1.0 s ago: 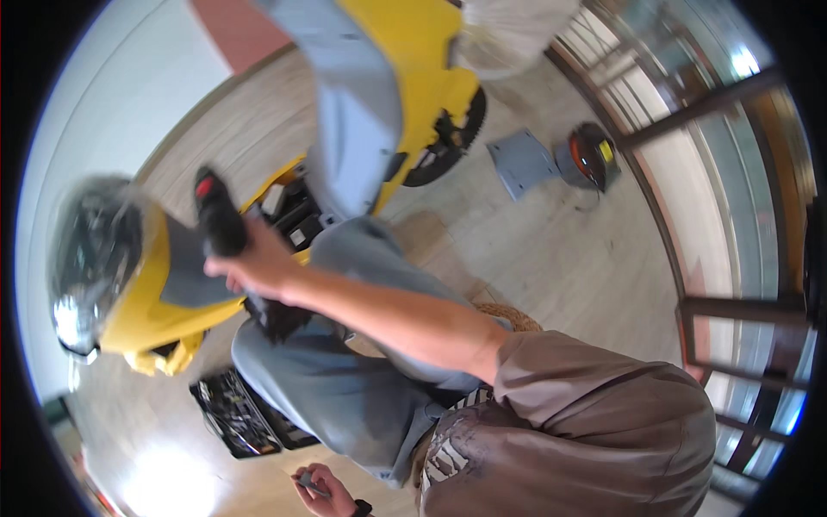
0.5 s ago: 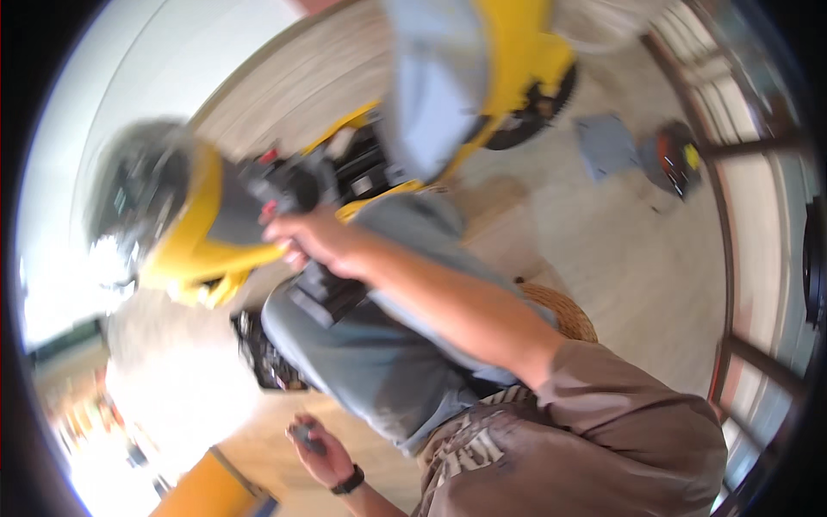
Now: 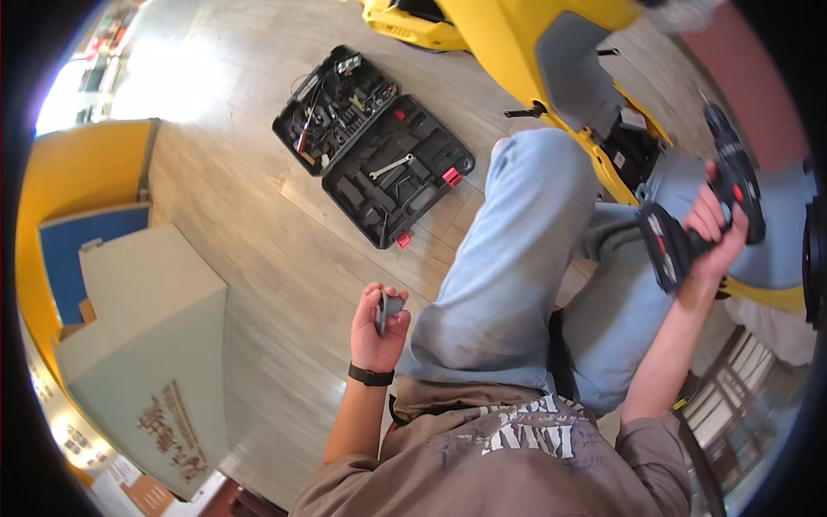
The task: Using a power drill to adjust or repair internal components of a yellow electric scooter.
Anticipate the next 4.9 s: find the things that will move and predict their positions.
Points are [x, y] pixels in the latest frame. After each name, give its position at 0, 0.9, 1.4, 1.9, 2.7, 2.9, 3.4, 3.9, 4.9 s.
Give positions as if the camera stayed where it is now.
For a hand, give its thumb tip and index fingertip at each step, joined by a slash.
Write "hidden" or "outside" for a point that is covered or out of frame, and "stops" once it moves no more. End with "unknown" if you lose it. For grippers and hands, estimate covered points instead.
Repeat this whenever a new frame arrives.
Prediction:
black cordless power drill: [713, 213] [556, 148] [491, 148] [531, 183] [341, 176] [309, 193] [335, 212] [408, 222] [444, 248]
small gray plastic cover: [388, 310] [351, 337] [423, 377] hidden hidden hidden hidden hidden hidden
left hand: [370, 293]/[375, 284] [323, 309]/[336, 320] [417, 317]/[404, 348] [519, 234]/[466, 222] [390, 207]/[375, 193] [296, 195]/[341, 206] [331, 203]/[357, 216] [418, 220]/[430, 240] [447, 237]/[470, 272]
right hand: [737, 209]/[708, 162] [575, 138]/[475, 114] [506, 127]/[413, 129] [535, 185]/[490, 142] [400, 20]/[399, 46] [386, 59]/[398, 92] [336, 68]/[358, 87] [312, 117]/[340, 102] [324, 120]/[350, 104]

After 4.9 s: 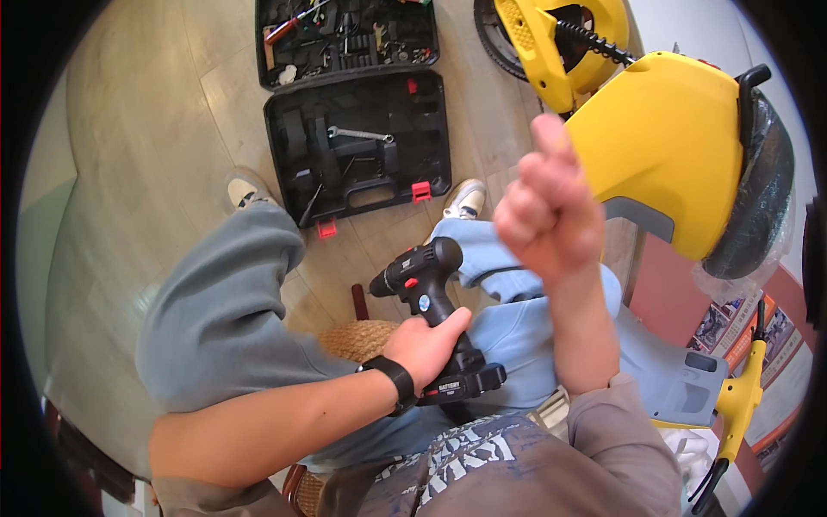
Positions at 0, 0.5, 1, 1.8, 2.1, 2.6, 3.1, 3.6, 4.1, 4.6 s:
black cordless power drill: [437, 310] [424, 341] stops
bunch of small black screws: hidden hidden hidden hidden hidden [385, 146] [375, 173] [377, 164] hidden hidden
left hand: [461, 313]/[451, 343] [452, 355]/[439, 379] [460, 345]/[449, 378] [457, 346]/[449, 381] stops
right hand: [550, 174]/[572, 178] [415, 179]/[418, 174] [390, 176]/[387, 167] [378, 181]/[383, 180] [379, 179]/[380, 176] [387, 143]/[383, 141] [375, 142]/[371, 160] [384, 128]/[346, 142] [380, 171]/[387, 164] [378, 155]/[383, 160]

